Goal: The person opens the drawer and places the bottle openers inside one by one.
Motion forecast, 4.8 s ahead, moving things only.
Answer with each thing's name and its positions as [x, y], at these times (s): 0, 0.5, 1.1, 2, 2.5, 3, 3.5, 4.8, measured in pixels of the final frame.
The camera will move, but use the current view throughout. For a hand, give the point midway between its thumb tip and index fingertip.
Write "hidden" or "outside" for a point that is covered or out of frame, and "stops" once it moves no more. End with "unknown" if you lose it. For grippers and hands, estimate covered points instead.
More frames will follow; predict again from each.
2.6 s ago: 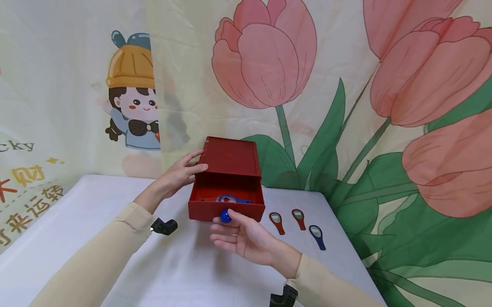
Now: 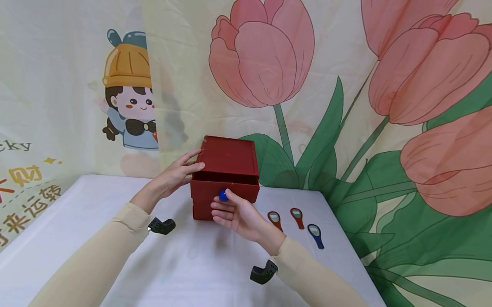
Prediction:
right hand: [218, 196] [218, 191] [218, 188] [219, 185] [219, 184] [220, 185] [230, 190] [226, 205]

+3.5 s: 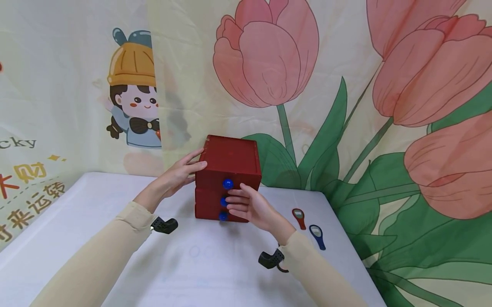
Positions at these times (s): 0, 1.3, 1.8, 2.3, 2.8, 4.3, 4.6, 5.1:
red drawer with blue knob: [225, 200] [225, 200] [225, 200] [225, 200] [225, 201] [224, 209] stops
right hand: [232, 189] [228, 205] [221, 203] [219, 202] [219, 203] [217, 216] [217, 219] [218, 221]

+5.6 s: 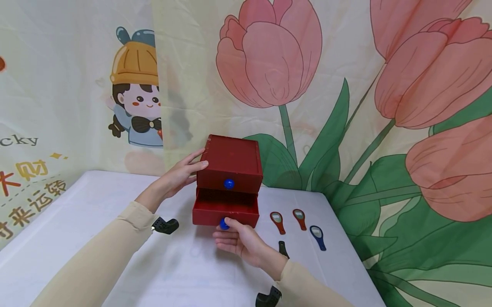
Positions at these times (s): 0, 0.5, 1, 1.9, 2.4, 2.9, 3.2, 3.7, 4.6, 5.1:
red drawer with blue knob: [225, 215] [225, 218] [225, 221] [225, 224] stops
right hand: [220, 223] [219, 228] [218, 234] [219, 240] [217, 242] [218, 248] [240, 253] [279, 240] [281, 251] [279, 257]

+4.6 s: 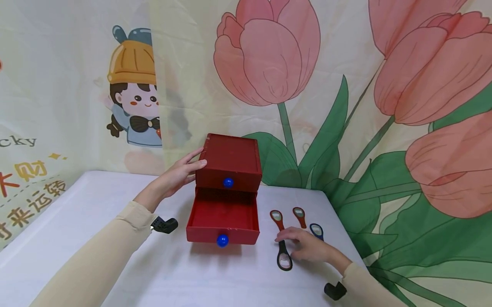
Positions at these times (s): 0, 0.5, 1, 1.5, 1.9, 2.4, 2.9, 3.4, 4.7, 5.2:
black bottle opener: [284, 256] [279, 256] [278, 255] [278, 252] [283, 228] [272, 208] [249, 206] [230, 207] [209, 215] [209, 222]
right hand: [281, 250] [279, 255] [278, 256] [279, 253] [287, 232] [275, 213] [252, 210] [233, 210] [209, 216] [216, 213]

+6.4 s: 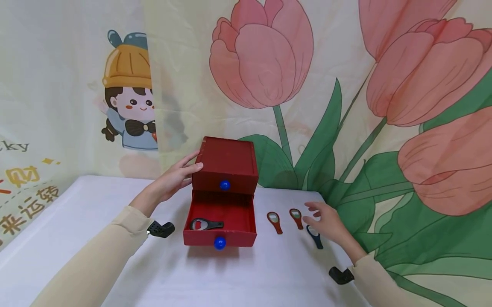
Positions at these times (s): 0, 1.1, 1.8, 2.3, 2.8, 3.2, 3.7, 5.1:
blue bottle opener: [315, 236] [315, 234] [313, 234] [309, 229] [296, 223] [287, 217] [268, 209] [233, 214]
right hand: [304, 212] [312, 233] [308, 233] [304, 230] [292, 224] [281, 219] [262, 211] [227, 215]

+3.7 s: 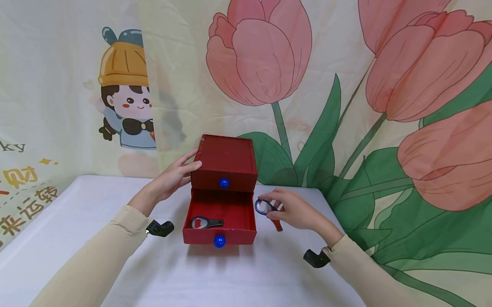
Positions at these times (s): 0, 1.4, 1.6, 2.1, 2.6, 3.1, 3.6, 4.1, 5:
blue bottle opener: [267, 207] [232, 212] [229, 213] [227, 218] [224, 221] stops
right hand: [261, 209] [226, 214] [224, 215] [220, 218] [218, 220] [223, 215] [246, 208] [265, 215] [255, 245]

